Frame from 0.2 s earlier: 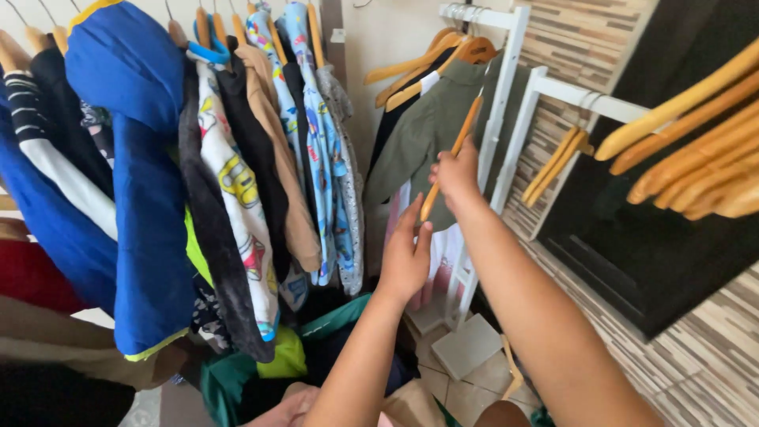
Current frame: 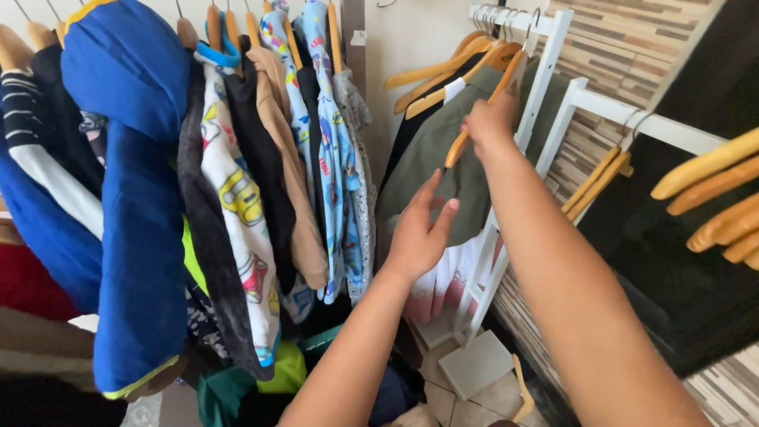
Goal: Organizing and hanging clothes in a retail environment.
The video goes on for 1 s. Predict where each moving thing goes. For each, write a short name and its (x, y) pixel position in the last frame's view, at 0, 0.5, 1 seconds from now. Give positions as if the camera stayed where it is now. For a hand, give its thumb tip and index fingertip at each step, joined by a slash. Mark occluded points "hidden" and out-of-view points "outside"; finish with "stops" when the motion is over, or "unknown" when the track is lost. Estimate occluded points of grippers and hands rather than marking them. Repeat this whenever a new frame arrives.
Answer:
empty wooden hanger: (489, 103) (513, 102) (517, 95)
olive green shirt on hanger: (444, 152) (444, 152) (461, 166)
left hand: (455, 201)/(438, 171) (452, 150)/(435, 145) (429, 167)/(423, 167)
right hand: (481, 102)/(508, 85) (493, 126)/(533, 94) (454, 128)/(473, 110)

